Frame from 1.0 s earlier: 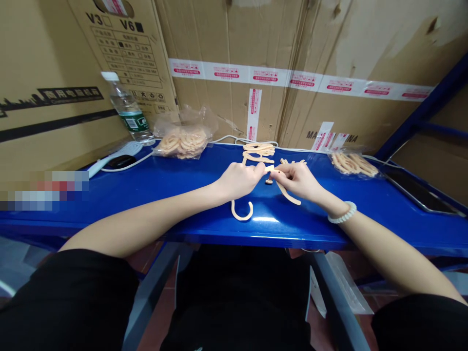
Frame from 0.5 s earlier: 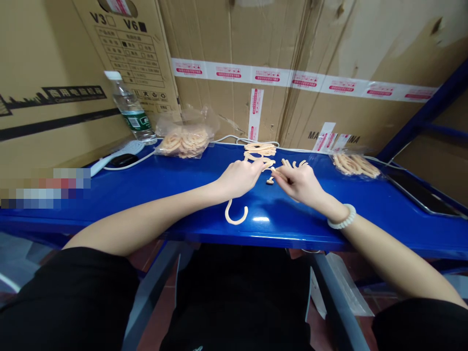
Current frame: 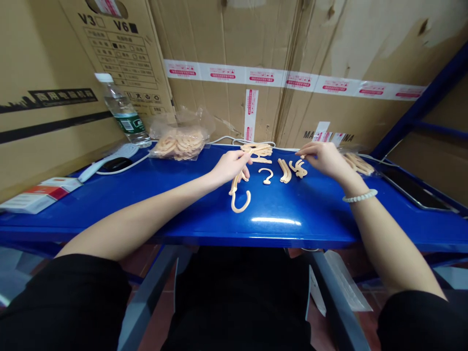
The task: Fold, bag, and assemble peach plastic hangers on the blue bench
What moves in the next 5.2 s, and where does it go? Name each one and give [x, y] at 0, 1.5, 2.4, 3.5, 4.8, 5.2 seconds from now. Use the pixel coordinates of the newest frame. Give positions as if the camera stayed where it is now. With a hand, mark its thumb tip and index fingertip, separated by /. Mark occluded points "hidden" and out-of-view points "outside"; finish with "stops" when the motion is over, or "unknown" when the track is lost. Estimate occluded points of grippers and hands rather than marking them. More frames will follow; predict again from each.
peach plastic folding hanger: [238, 178] [248, 157] [235, 151] [243, 176] [243, 172] [243, 171]
peach plastic hanger hook: [241, 204] [279, 166] [272, 171] [265, 171] stops
left hand: [249, 154]/[251, 164] [243, 147]/[241, 135] [252, 168]/[255, 173] [251, 184]/[245, 180] [252, 180]/[247, 179] [250, 178]/[246, 176]
right hand: [303, 155]/[295, 158] [271, 170]/[271, 170] [265, 173]/[264, 174] [266, 180]/[264, 181] [304, 177]/[295, 173] [303, 178]/[293, 173]

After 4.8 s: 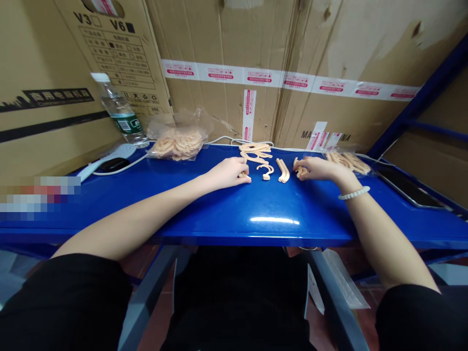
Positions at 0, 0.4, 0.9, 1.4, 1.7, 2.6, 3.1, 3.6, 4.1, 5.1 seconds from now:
peach plastic folding hanger: [256, 155] [256, 155] [256, 155] [256, 155] [256, 155] [257, 154] [258, 153] [259, 150] [268, 149] [263, 169]
left hand: [250, 180]/[246, 178] [248, 178]/[245, 176] [248, 177]/[248, 171] [264, 196]/[270, 181] [266, 197]/[271, 189] [273, 206]/[275, 209] [273, 206]/[273, 208] [272, 205]/[274, 208] [272, 200]/[273, 180] [266, 166]/[265, 166]
right hand: [302, 176]/[293, 172] [301, 177]/[292, 173] [297, 173]/[292, 164] [286, 168]/[281, 169] [283, 162]/[279, 160] [269, 162]/[267, 153] [266, 163]/[265, 152] [269, 155]/[267, 145] [280, 148]/[283, 142] [277, 157]/[277, 149]

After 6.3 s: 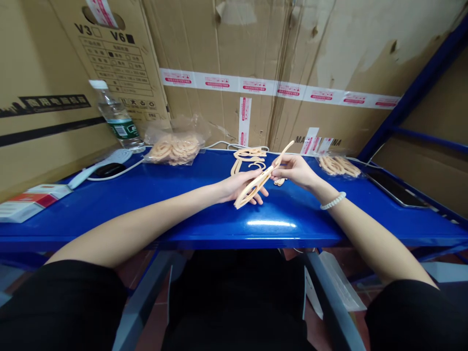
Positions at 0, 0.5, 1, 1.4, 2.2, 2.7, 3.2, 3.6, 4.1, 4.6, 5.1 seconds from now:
peach plastic folding hanger: [254, 186] [250, 198] [249, 199] [246, 193] [245, 188] [244, 187] [247, 187] [249, 187] [253, 175] [247, 174] [247, 176]
left hand: [265, 170]/[267, 184] [266, 184]/[264, 193] [263, 184]/[259, 195] [264, 179]/[262, 191] [261, 176]/[262, 185] [260, 174]/[262, 183] [255, 171]/[261, 172] [248, 158]/[255, 169] [254, 170]/[255, 172] [244, 158]/[243, 165] [242, 160]/[246, 164]
right hand: [269, 176]/[272, 168] [267, 184]/[267, 182] [267, 178]/[267, 187] [279, 160]/[277, 164] [296, 168]/[293, 164] [299, 180]/[291, 175] [263, 181]/[256, 179] [258, 184]/[254, 185] [265, 177]/[262, 178] [254, 191]/[253, 186] [264, 183]/[258, 185]

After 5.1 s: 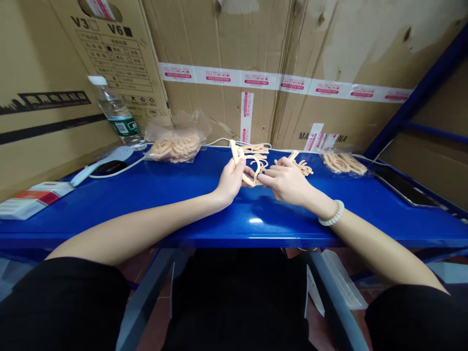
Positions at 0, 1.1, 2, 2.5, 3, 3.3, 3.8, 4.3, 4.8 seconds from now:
peach plastic folding hanger: [249, 174] [248, 175] [252, 169] [256, 170] [261, 171] [259, 168] [241, 184] [246, 172] [243, 172]
peach plastic hanger arm: [287, 162] [284, 172] hidden hidden hidden hidden [286, 171] stops
peach plastic hanger hook: hidden [258, 178] [263, 190] [240, 191] [241, 196] [241, 197] [256, 189] [255, 168] hidden
left hand: [244, 158]/[248, 161] [251, 167]/[253, 172] [259, 168]/[260, 173] [252, 171]/[258, 166] [251, 173]/[255, 173] [252, 170]/[252, 172] [249, 161]/[251, 168] [242, 153]/[247, 158] [243, 148]/[242, 153]
right hand: [267, 180]/[260, 183] [295, 175]/[287, 179] [267, 176]/[258, 166] [264, 173]/[266, 174] [260, 175]/[263, 181] [263, 173]/[265, 180] [298, 153]/[296, 154] [306, 167]/[296, 170] [256, 189]/[249, 186]

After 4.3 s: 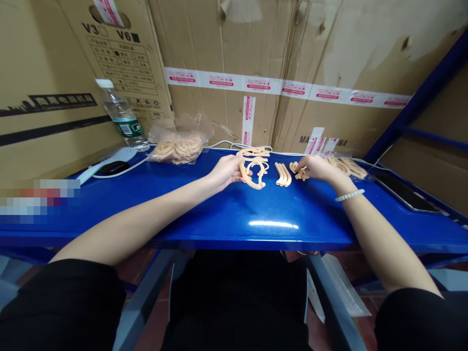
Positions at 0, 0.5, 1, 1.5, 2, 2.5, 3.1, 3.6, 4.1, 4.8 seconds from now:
peach plastic folding hanger: [247, 175] [244, 174] [256, 173] [249, 173] [244, 167] [235, 168] [239, 173] [243, 173] [243, 171] [244, 165]
left hand: [243, 156]/[248, 161] [244, 151]/[243, 156] [255, 169]/[262, 159] [257, 179]/[255, 177] [251, 181]/[257, 184] [236, 166]/[240, 169] [243, 184]/[245, 176] [246, 184]/[246, 180] [248, 180]/[248, 177] [257, 191]/[258, 185]
right hand: [306, 171]/[296, 174] [257, 191]/[250, 189] [262, 182]/[262, 180] [262, 179]/[260, 179] [256, 189]/[257, 187] [262, 172]/[260, 172] [276, 166]/[273, 164] [265, 175]/[257, 171] [260, 181]/[254, 177] [284, 188]/[280, 180]

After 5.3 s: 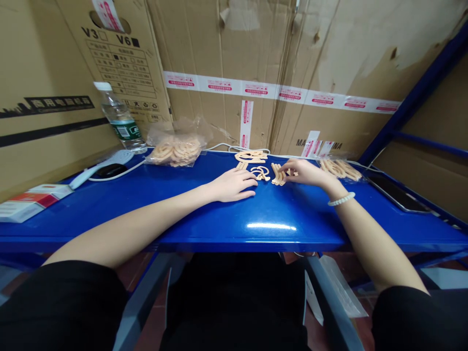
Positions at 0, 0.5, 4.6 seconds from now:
peach plastic folding hanger: [252, 157] [252, 157] [261, 149]
left hand: [255, 193]/[257, 186] [255, 193]/[257, 188] [247, 150]/[248, 151]
right hand: [284, 179]/[278, 174] [299, 183]/[289, 175] unknown

